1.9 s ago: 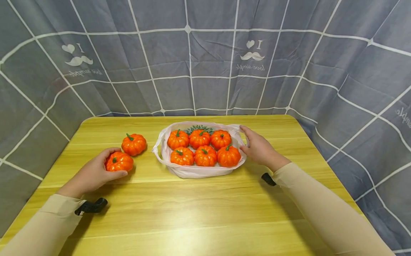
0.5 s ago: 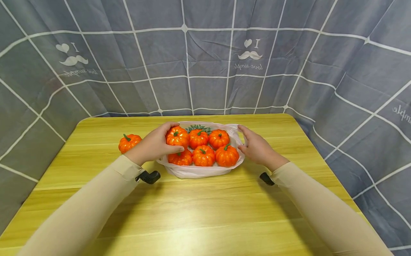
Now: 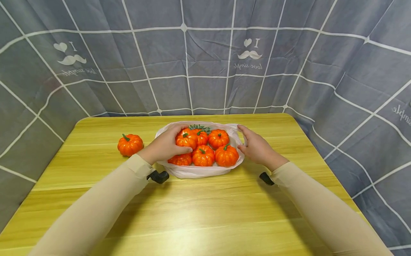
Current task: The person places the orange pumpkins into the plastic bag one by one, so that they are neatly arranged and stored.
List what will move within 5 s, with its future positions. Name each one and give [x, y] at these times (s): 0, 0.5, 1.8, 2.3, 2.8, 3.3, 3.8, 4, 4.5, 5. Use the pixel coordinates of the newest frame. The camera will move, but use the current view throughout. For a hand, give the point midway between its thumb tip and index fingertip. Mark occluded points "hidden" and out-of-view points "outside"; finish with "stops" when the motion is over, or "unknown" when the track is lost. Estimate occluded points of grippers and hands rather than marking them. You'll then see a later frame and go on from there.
left hand: [189, 137] [191, 136] [192, 136] [192, 136] [191, 135] [178, 132] [145, 124] [134, 125] [126, 131] [129, 138]

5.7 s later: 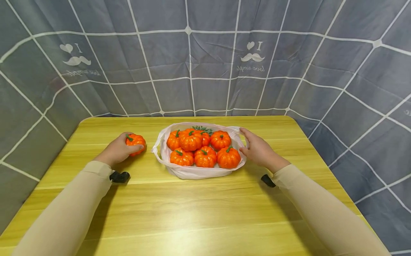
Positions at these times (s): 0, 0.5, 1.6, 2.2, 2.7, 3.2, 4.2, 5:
small orange pumpkin: [135, 144] [134, 144] [134, 144] [135, 144] [136, 135] [159, 128] [219, 136] [222, 136]
left hand: [135, 140] [136, 140] [136, 141] [136, 141] [138, 132] [161, 125] [219, 133] [223, 134]

